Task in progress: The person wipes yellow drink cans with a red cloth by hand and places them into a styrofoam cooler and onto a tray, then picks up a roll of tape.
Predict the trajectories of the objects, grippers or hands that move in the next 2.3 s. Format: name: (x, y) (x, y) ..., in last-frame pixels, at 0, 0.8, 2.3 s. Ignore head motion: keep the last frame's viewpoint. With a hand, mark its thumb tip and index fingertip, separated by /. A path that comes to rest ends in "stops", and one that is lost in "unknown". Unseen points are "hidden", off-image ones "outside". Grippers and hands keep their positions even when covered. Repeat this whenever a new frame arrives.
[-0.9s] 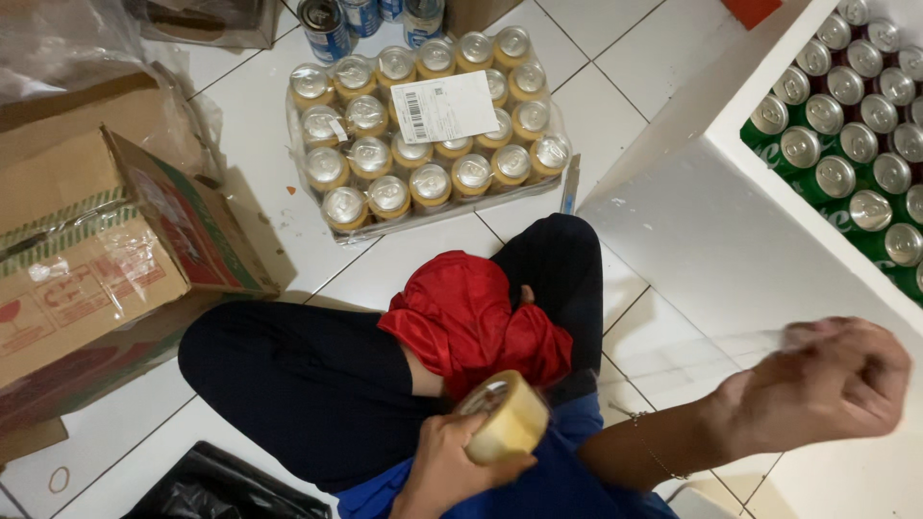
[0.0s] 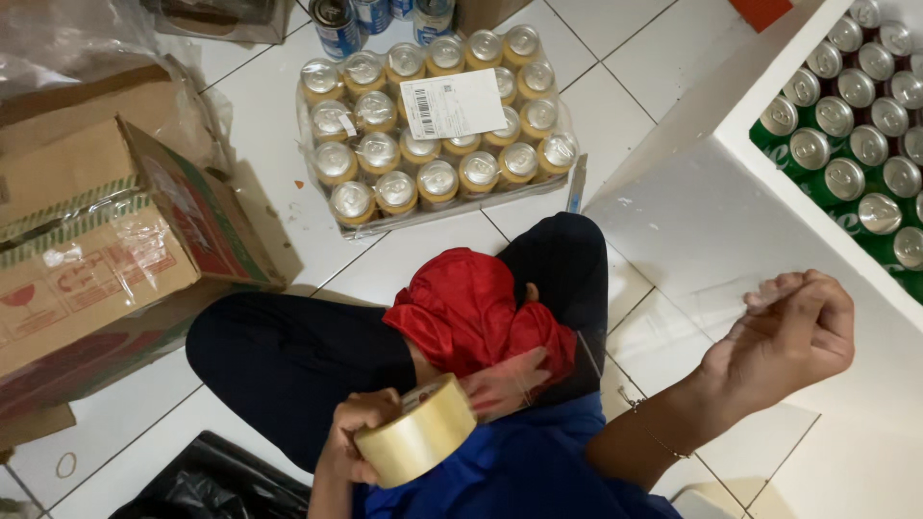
roll of clear packing tape: (415, 430) (468, 417) (423, 137)
left hand: (376, 486)/(377, 454) (474, 488)/(448, 467) (449, 147)/(458, 144)
right hand: (814, 282)/(798, 296) (747, 160)/(734, 177) (369, 28)/(372, 36)

